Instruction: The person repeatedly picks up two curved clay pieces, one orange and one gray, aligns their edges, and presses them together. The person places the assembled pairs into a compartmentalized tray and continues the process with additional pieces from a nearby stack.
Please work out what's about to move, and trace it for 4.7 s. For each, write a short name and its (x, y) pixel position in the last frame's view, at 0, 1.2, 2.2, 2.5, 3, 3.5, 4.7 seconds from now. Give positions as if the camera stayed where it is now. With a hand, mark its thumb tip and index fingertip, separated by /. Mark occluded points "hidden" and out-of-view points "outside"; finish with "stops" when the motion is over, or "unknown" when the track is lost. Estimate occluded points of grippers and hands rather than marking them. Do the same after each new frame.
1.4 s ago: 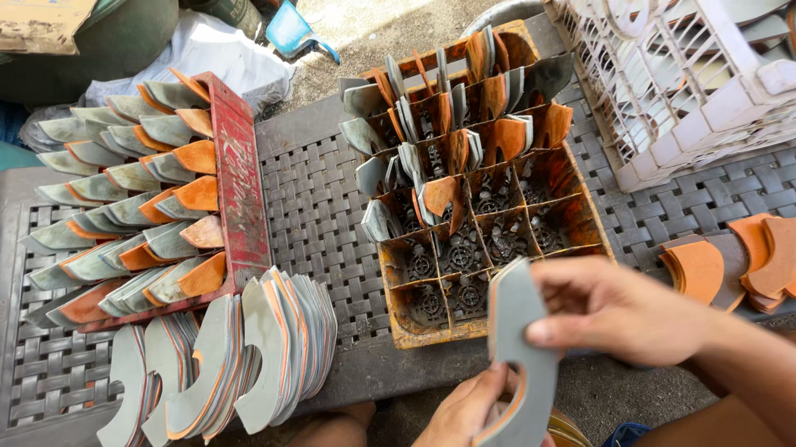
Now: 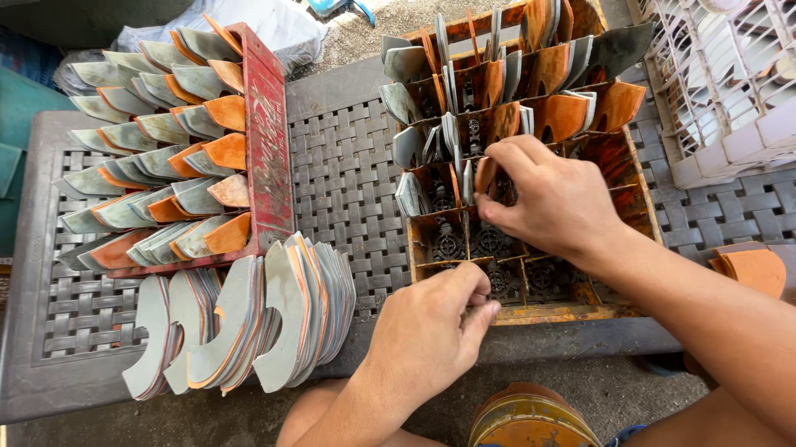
orange curved clay piece: (485, 178) (610, 229) (648, 271) (601, 208) (565, 308) (558, 315) (557, 319)
gray curved clay piece: (468, 186) (468, 186) (535, 290) (525, 292) (548, 295) (550, 306) (552, 318)
left hand: (499, 307)/(479, 296) (524, 304)/(483, 240) (526, 318)/(514, 262) (532, 307)/(540, 275) (555, 319)/(550, 286) (558, 324)/(557, 295) (558, 324)/(564, 303)
right hand: (479, 199)/(493, 154) (623, 197)/(606, 172) (597, 318)/(577, 220) (609, 226)/(602, 205) (567, 252)/(542, 225) (559, 260)/(535, 234) (553, 329)/(547, 208)

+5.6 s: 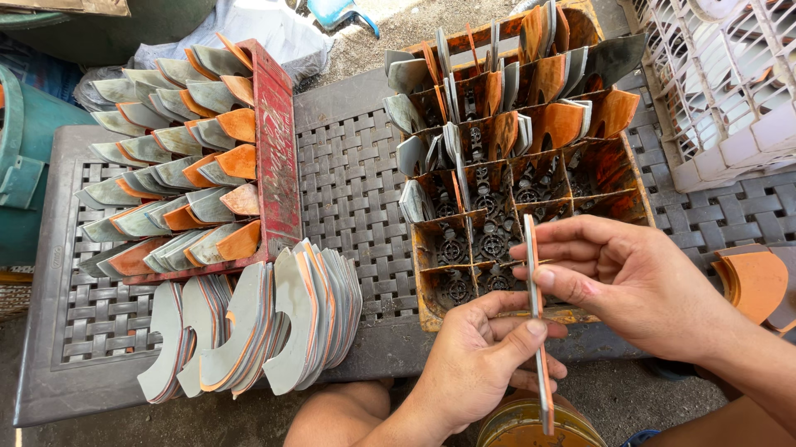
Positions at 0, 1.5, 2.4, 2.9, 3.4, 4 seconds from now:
orange curved clay piece: (541, 320) (546, 297) (572, 290) (585, 277) (553, 308) (537, 282)
gray curved clay piece: (536, 318) (543, 297) (564, 289) (574, 290) (544, 305) (530, 282)
left hand: (539, 319)/(547, 301) (559, 336)/(562, 326) (536, 317)/(570, 332) (551, 343)/(561, 367) (555, 334)/(552, 331) (543, 322)/(546, 320)
right hand: (543, 279)/(527, 236) (544, 256)/(516, 227) (595, 233)/(550, 217) (597, 241)/(569, 232) (551, 271)/(543, 256) (547, 272)/(538, 260)

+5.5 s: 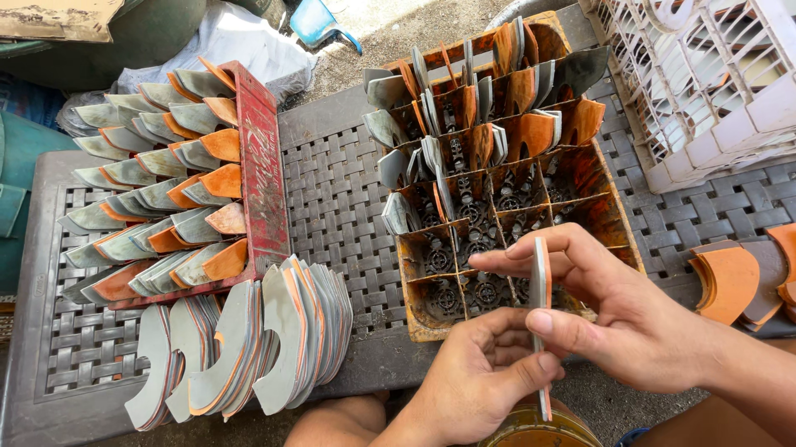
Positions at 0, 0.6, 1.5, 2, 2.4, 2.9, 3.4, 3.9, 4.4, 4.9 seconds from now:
orange curved clay piece: (547, 310) (575, 312) (486, 331) (460, 288) (452, 286) (502, 312) (513, 312) (514, 315) (531, 321) (555, 322)
gray curved clay piece: (540, 310) (550, 319) (469, 325) (449, 283) (441, 281) (498, 309) (507, 310) (509, 315) (527, 322) (549, 323)
gray curved clay piece: (437, 174) (437, 174) (441, 192) (462, 208) (479, 191) (511, 307) (517, 309) (513, 314) (531, 321) (555, 322)
left hand: (549, 358)/(552, 325) (546, 360)/(542, 317) (461, 352)/(447, 304) (453, 307)/(441, 264) (443, 308)/(429, 263) (504, 319)/(503, 278) (512, 321)/(507, 276) (517, 323)/(521, 290) (545, 359)/(551, 327) (553, 361)/(569, 343)
right hand: (536, 315)/(508, 260) (560, 347)/(544, 288) (451, 219)/(447, 170) (490, 234)/(469, 192) (499, 227)/(503, 157) (521, 298)/(498, 246) (523, 296)/(499, 243) (518, 316)/(498, 217) (529, 335)/(495, 221) (561, 337)/(530, 252)

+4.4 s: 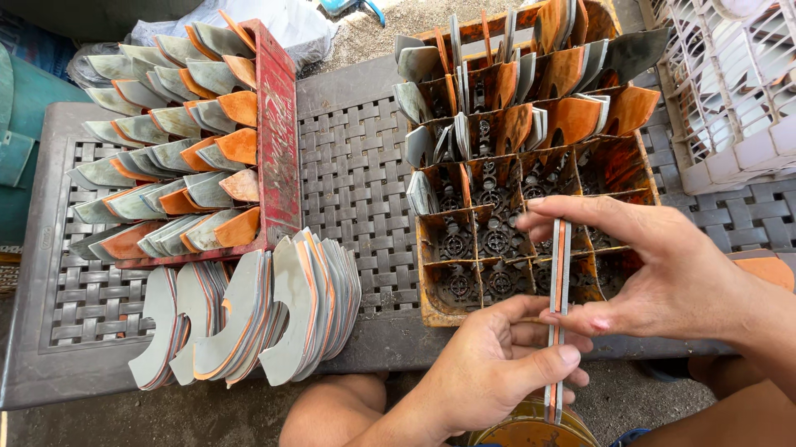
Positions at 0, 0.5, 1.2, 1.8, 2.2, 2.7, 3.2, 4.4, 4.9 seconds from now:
orange curved clay piece: (558, 310) (583, 313) (559, 283) (568, 287) (621, 318) (589, 279) (577, 303) hidden hidden
gray curved clay piece: (553, 310) (577, 313) (548, 283) (557, 287) (609, 318) (580, 278) (569, 302) hidden hidden
gray curved clay piece: (565, 310) (590, 313) (566, 283) (575, 289) (639, 322) (612, 275) (591, 305) hidden hidden
orange curved clay piece: (465, 185) (465, 185) (465, 185) (465, 185) (465, 185) (465, 185) (465, 185) (465, 185) (446, 200)
left hand: (569, 351)/(574, 317) (577, 353)/(590, 335) (557, 324)/(555, 310) (569, 329)/(565, 313) (586, 351)/(600, 347) (587, 336)/(591, 309) (597, 346)/(587, 355) (513, 340)/(485, 321) (407, 241)/(386, 206)
right hand: (557, 325)/(532, 200) (593, 329)/(567, 236) (556, 272)/(527, 238) (560, 269)/(528, 230) (657, 136)/(624, 242) (669, 111)/(601, 204) (674, 146)/(616, 250) (548, 220)/(547, 195) (450, 217)/(430, 177)

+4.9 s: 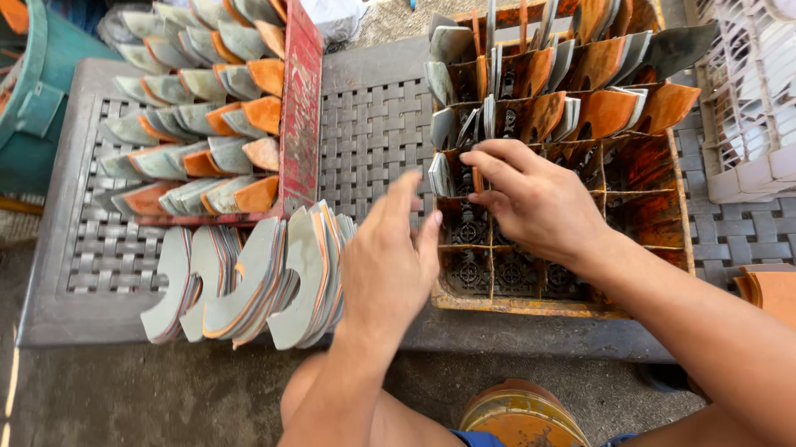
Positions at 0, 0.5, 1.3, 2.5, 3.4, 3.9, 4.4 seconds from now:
orange curved clay piece: (478, 178) (453, 189) (483, 170) (608, 269) (590, 285) (594, 287) (596, 281)
gray curved clay piece: (443, 175) (438, 180) (462, 164) (586, 271) (577, 286) (583, 288) (585, 281)
left hand: (435, 215)/(418, 179) (423, 199)/(419, 161) (436, 206)/(416, 152) (581, 295)/(577, 260) (583, 297)/(584, 267) (586, 311)/(587, 277) (591, 312)/(598, 298)
right hand: (479, 196)/(464, 153) (453, 212)/(441, 165) (474, 197)/(466, 145) (627, 246)/(601, 187) (587, 287)/(589, 157) (591, 289)/(596, 171) (592, 281)/(594, 166)

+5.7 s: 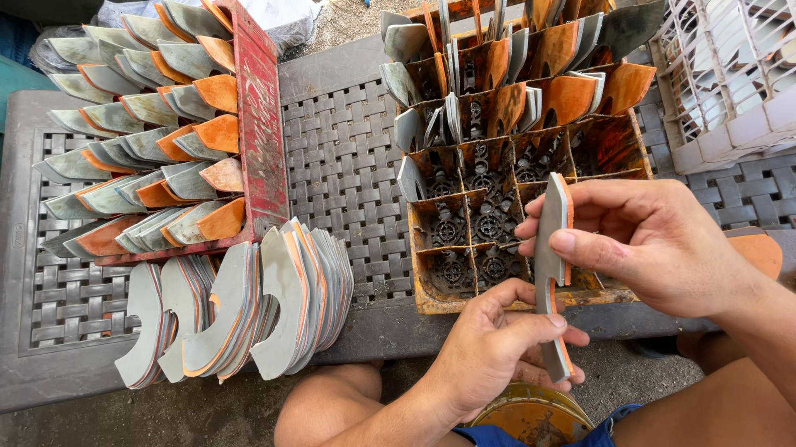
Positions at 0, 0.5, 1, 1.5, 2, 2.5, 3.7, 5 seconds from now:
orange curved clay piece: (561, 276) (556, 290) (559, 298) (451, 282) (323, 291) (458, 269) (538, 291) (541, 309)
gray curved clay piece: (550, 273) (548, 288) (546, 293) (436, 279) (314, 295) (451, 269) (529, 289) (534, 309)
gray curved clay piece: (410, 179) (410, 179) (410, 179) (410, 179) (414, 174) (517, 265) (546, 289) (549, 309)
left hand: (552, 315)/(555, 310) (553, 309)/(557, 302) (555, 321)/(581, 329) (462, 310)/(473, 288) (336, 312)/(338, 280) (459, 299)/(470, 276) (535, 317)/(531, 286) (542, 323)/(547, 308)
right hand: (567, 239)/(539, 216) (555, 255)/(531, 234) (571, 233)/(558, 237) (518, 200)/(504, 155) (415, 198)/(408, 159) (541, 264)/(523, 209) (548, 266)/(527, 218) (545, 319)/(523, 192)

